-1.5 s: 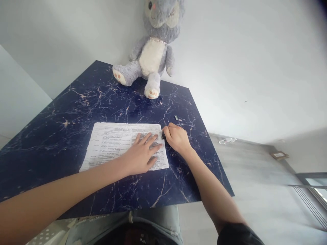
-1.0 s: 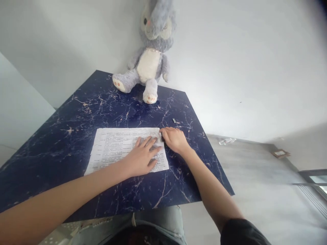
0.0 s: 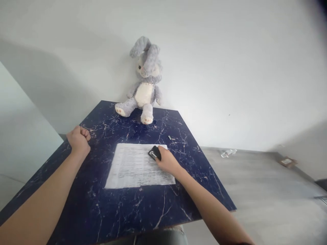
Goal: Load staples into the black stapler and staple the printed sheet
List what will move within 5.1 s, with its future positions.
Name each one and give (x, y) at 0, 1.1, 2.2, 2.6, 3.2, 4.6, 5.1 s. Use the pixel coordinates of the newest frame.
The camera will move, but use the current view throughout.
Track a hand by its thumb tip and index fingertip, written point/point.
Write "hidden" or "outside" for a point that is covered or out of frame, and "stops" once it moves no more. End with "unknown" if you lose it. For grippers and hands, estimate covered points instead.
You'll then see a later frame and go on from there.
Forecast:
black stapler: (155, 154) (127, 166) (127, 166) (158, 168) (154, 161) (157, 147) (158, 159)
left hand: (83, 126)/(82, 135) (54, 127)/(55, 138) (97, 123)/(91, 134) (141, 158)/(149, 153) (138, 143)/(142, 144) (135, 140)/(136, 140) (150, 159)/(147, 159)
right hand: (158, 158)/(158, 155) (112, 154)/(111, 145) (146, 154)/(140, 147) (163, 176)/(160, 165) (163, 170)/(152, 159) (161, 150)/(154, 145) (152, 160)/(148, 151)

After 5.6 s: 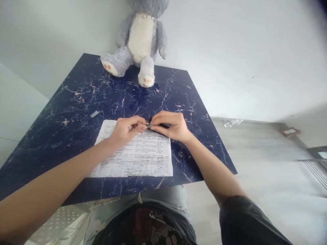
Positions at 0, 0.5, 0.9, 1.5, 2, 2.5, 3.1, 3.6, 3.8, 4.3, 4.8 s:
black stapler: (160, 128) (158, 127) (158, 126) (156, 129) (154, 126) (157, 124) (161, 124) (164, 124) (162, 124) (160, 124) (165, 131)
long staple strip: (95, 114) (95, 114) (95, 114) (95, 114) (112, 114) (132, 113) (140, 122) (141, 122) hidden hidden hidden
short staple strip: (149, 125) (171, 110) (167, 106) (166, 106) (174, 103) stops
left hand: (147, 124)/(147, 126) (141, 120)/(143, 123) (141, 120)/(142, 122) (132, 112)/(134, 115) (89, 114)/(91, 115) (133, 116)/(133, 115) (144, 124)/(144, 123) (144, 123)/(144, 124) (138, 123)/(138, 124) (141, 124)/(142, 123) (122, 103)/(122, 104)
right hand: (154, 127)/(151, 126) (172, 109)/(173, 111) (170, 109)/(168, 109) (171, 106)/(168, 103) (155, 133)/(146, 116) (157, 128)/(148, 117) (158, 128)/(148, 118) (157, 127)/(149, 117) (158, 128)/(149, 117) (151, 130)/(144, 120) (165, 106)/(158, 108)

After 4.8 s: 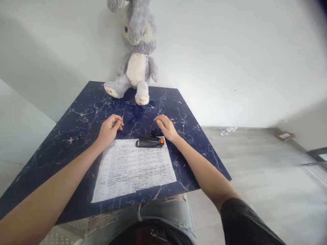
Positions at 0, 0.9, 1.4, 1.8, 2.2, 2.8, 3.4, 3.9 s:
printed paper sheet: (134, 168) (134, 168) (157, 150) (164, 151) (130, 164) (125, 162) (137, 157) (151, 148)
left hand: (121, 121)/(122, 122) (117, 123)/(119, 123) (117, 122)/(118, 123) (119, 123)/(121, 123) (124, 125)/(130, 127) (118, 125)/(122, 126) (116, 125)/(121, 126) (108, 121)/(113, 121)
right hand: (157, 121)/(152, 123) (140, 139)/(138, 129) (160, 131)/(160, 121) (167, 133)/(164, 121) (135, 138)/(134, 127) (131, 135)/(131, 126) (145, 135)/(144, 124) (159, 128)/(153, 119)

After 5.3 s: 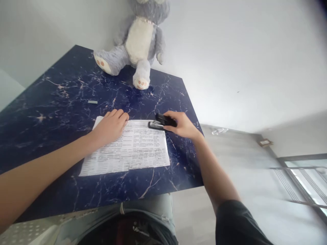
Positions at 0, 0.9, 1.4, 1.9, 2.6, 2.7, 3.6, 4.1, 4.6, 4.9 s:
black stapler: (163, 122) (173, 127) (169, 126) (165, 124) (162, 127) (161, 129) (152, 127) (146, 127) (140, 132) (140, 132)
left hand: (127, 122)/(128, 122) (154, 144)/(159, 136) (156, 143)/(165, 136) (157, 148)/(166, 138) (157, 147)/(166, 137) (157, 147)/(165, 138) (157, 148)/(161, 138) (129, 102)/(131, 110) (114, 95)/(126, 105) (111, 93)/(126, 105)
right hand: (165, 128)/(161, 122) (171, 132)/(166, 128) (168, 132)/(164, 129) (165, 130)/(160, 125) (163, 121)/(160, 123) (161, 122)/(160, 123) unknown

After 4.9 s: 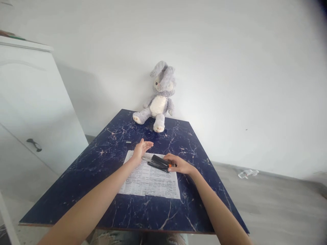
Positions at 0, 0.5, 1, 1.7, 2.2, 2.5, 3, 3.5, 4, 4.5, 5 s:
black stapler: (160, 163) (155, 151) (161, 158) (156, 163) (155, 164) (157, 163) (157, 163) (157, 163) (156, 162) (165, 155) (164, 155)
long staple strip: (129, 142) (129, 142) (129, 142) (129, 142) (129, 142) (129, 142) (134, 142) (140, 142) (146, 141) (153, 150) (154, 154)
short staple strip: hidden hidden hidden hidden hidden (164, 155) (184, 151) (184, 147) stops
left hand: (145, 136)/(152, 143) (144, 139)/(150, 140) (141, 137)/(141, 139) (162, 157)/(163, 147) (162, 158)/(163, 153) (160, 153)/(160, 149) (131, 144)/(133, 139) (138, 141)/(140, 140) (149, 142)/(149, 139) (157, 150)/(157, 150) (160, 155)/(160, 155)
right hand: (166, 171)/(162, 163) (163, 158)/(154, 151) (161, 162)/(164, 162) (159, 159)/(157, 152) (158, 160)/(156, 153) (162, 156)/(163, 150) (187, 150)/(186, 146) (188, 150)/(186, 141) (156, 167)/(154, 154) (167, 158)/(164, 151) (167, 158)/(164, 150)

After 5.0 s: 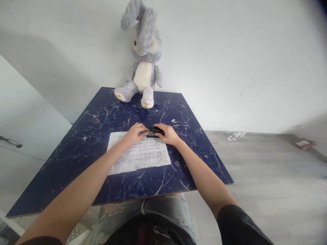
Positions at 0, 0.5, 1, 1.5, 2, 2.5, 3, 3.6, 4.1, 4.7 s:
left hand: (149, 132)/(150, 132) (147, 133)/(148, 133) (145, 128)/(145, 129) (147, 132)/(148, 131) (148, 134)/(148, 131) (147, 134)/(145, 135) (145, 133)/(143, 130) (149, 137)/(148, 131) (149, 140)/(149, 135) (142, 132)/(147, 132)
right hand: (156, 134)/(152, 127) (156, 133)/(152, 127) (156, 134)/(152, 127) (157, 134)/(152, 127) (156, 134)/(153, 127) (157, 133)/(153, 126) (158, 133)/(154, 126) (155, 136)/(152, 130) (151, 139)/(149, 133) (151, 139)/(149, 132)

